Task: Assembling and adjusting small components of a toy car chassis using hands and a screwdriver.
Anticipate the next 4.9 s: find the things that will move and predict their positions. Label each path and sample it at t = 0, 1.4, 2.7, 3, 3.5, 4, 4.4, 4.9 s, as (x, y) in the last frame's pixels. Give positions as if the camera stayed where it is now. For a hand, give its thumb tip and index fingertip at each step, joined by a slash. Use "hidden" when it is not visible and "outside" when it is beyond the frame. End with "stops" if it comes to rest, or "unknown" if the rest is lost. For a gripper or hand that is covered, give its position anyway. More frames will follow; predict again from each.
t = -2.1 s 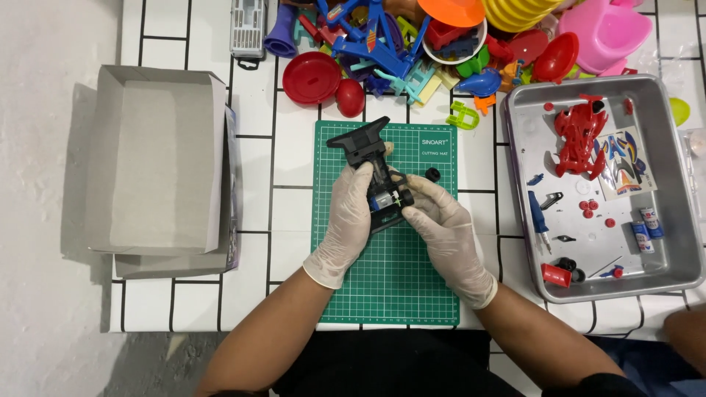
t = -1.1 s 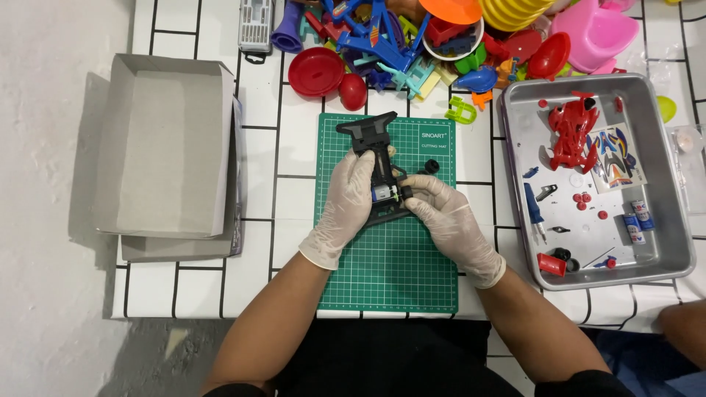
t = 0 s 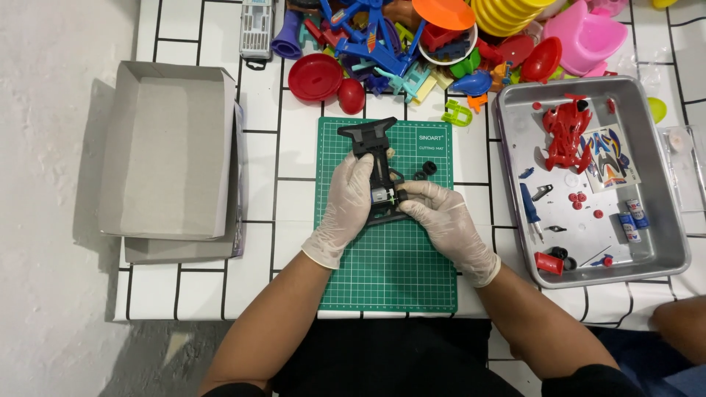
black toy car chassis: (376, 173) (386, 174) (388, 169) (378, 159) (367, 157) stops
left hand: (376, 154)/(394, 152) (410, 165)/(407, 158) (413, 162)/(409, 159) (400, 150)/(399, 145) (385, 143)/(385, 140) (390, 144)/(390, 140) stops
right hand: (396, 203)/(393, 186) (435, 199)/(433, 173) (417, 207)/(429, 160) (412, 174)/(400, 175) (406, 180)/(397, 184) (410, 176)/(405, 159) (414, 177)/(410, 155) (403, 186)/(412, 150)

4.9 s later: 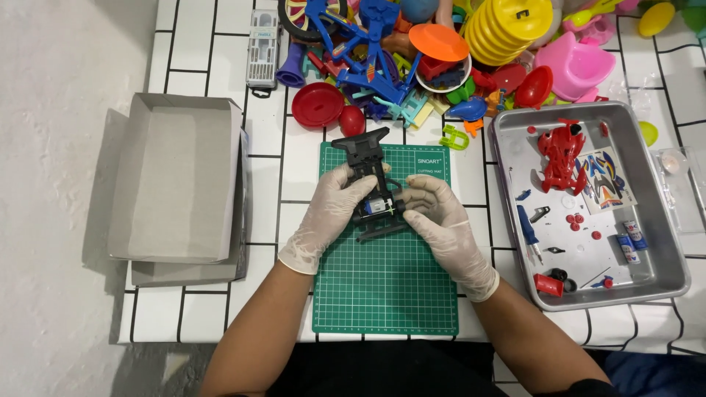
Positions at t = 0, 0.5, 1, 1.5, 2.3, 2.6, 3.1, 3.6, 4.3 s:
black toy car chassis: (371, 185) (372, 186) (373, 188) (374, 189) (375, 192) (368, 188) (369, 190) (361, 189) (370, 200)
left hand: (393, 175)/(391, 168) (394, 175)/(391, 169) (394, 177)/(392, 171) (393, 179)/(391, 172) (398, 181)/(396, 176) (390, 176)/(388, 170) (389, 181)/(387, 174) (383, 180)/(377, 177) (383, 197)/(376, 191)
right hand: (403, 213)/(410, 177) (402, 213)/(409, 181) (405, 208)/(406, 187) (406, 203)/(396, 204) (403, 205)/(397, 223) (412, 202)/(394, 204) (399, 211)/(391, 206) (460, 178)/(434, 197) (416, 210)/(413, 191)

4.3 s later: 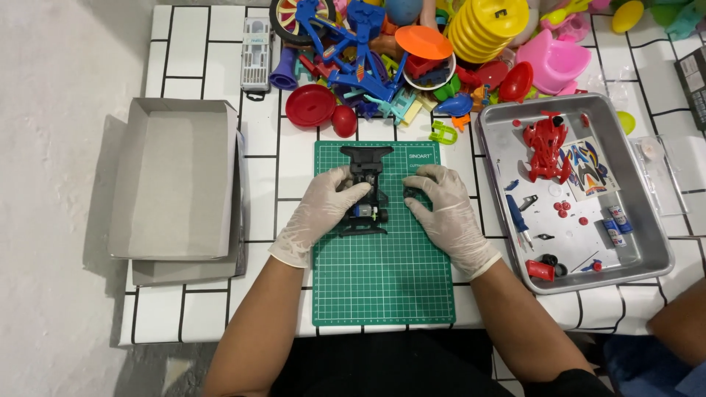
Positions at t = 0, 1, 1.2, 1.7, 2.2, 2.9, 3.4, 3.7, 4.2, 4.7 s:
thin metal axle rod: (584, 262) (584, 262) (584, 262) (584, 262) (584, 262) (522, 230) (477, 207) (451, 193) hidden hidden
left hand: (377, 187)/(370, 182) (364, 183)/(359, 162) (365, 183)/(360, 162) (366, 186)/(354, 161) (366, 185)/(355, 162) (362, 186)/(349, 163) (373, 183)/(373, 176) (374, 186)/(369, 173) (362, 187)/(351, 165) (419, 208)/(415, 191)
right hand: (409, 200)/(405, 182) (533, 195)/(535, 208) (591, 209)/(590, 223) (612, 246)/(614, 257) (592, 240)/(597, 255) (586, 237)/(579, 238) (505, 204)/(505, 180) (450, 194)/(446, 183) (443, 180)/(437, 173) (450, 183)/(442, 176)

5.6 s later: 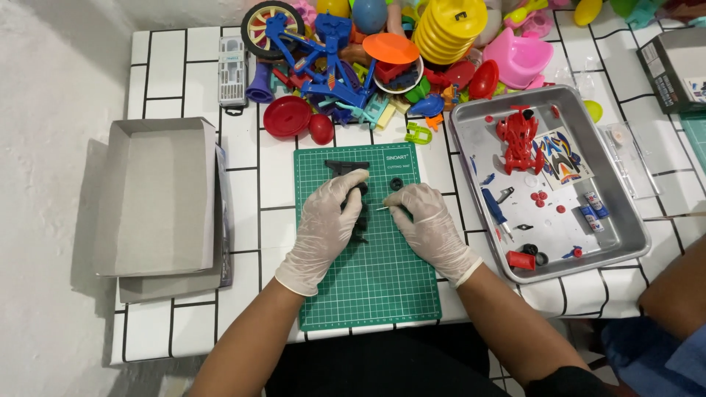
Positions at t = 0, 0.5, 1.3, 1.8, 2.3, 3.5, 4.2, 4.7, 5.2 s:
small black wheel: (362, 189) (391, 205) (415, 228) (417, 228) (398, 217) (405, 213) (409, 220) stops
blue-handled screwdriver: (495, 212) (495, 212) (495, 212) (495, 212) (493, 206) (440, 218) stops
left hand: (358, 190)/(368, 175) (383, 206)/(393, 180) (413, 232)/(416, 218) (417, 236)/(416, 226) (401, 225)/(401, 218) (419, 220)/(412, 198) (428, 229)/(418, 207) (428, 232)/(414, 211) (427, 231)/(415, 212)
right hand: (393, 208)/(387, 205) (396, 213)/(401, 193) (417, 233)/(418, 214) (416, 233)/(416, 216) (497, 222)/(508, 211) (466, 209)/(475, 197) (474, 202)/(478, 204) (471, 201)/(470, 193) (469, 200)/(469, 201)

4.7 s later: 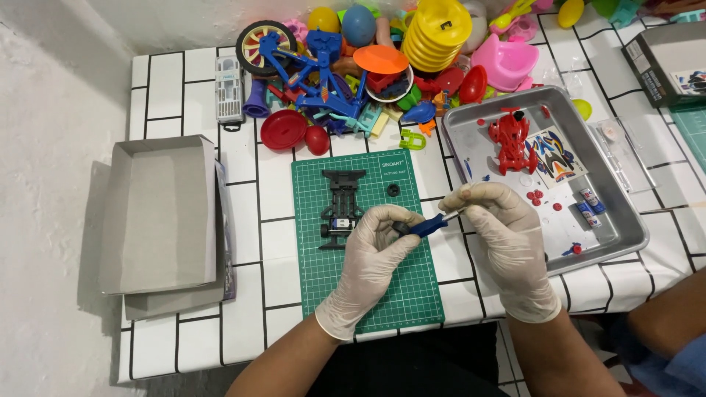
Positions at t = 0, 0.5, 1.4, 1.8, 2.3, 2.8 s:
small black wheel: (400, 227) (400, 228) (403, 224) (406, 226) (413, 235) (426, 236)
blue-handled screwdriver: (434, 224) (434, 223) (436, 220) (440, 228) (447, 233) (453, 231)
left hand: (422, 236)/(408, 216) (422, 235)/(410, 217) (421, 231)/(416, 210) (421, 234)/(421, 212) (432, 245)/(427, 222) (445, 246)/(442, 223)

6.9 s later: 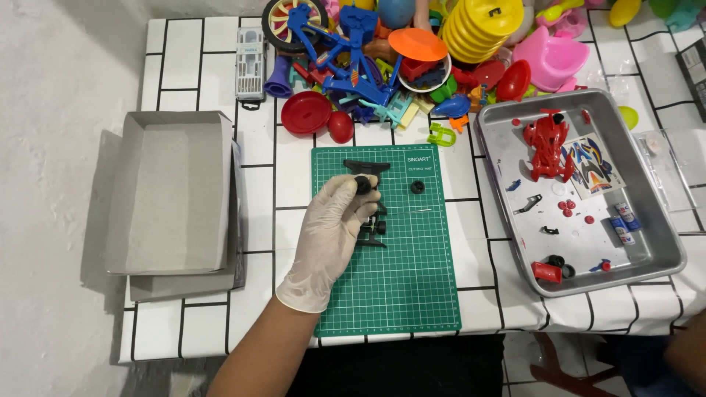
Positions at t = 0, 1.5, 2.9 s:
small black wheel: (362, 184) (438, 186) (420, 190)
thin metal axle rod: (425, 210) hidden (404, 193)
left hand: (355, 183)/(362, 180) (402, 214)/(401, 208) (388, 199)/(397, 195)

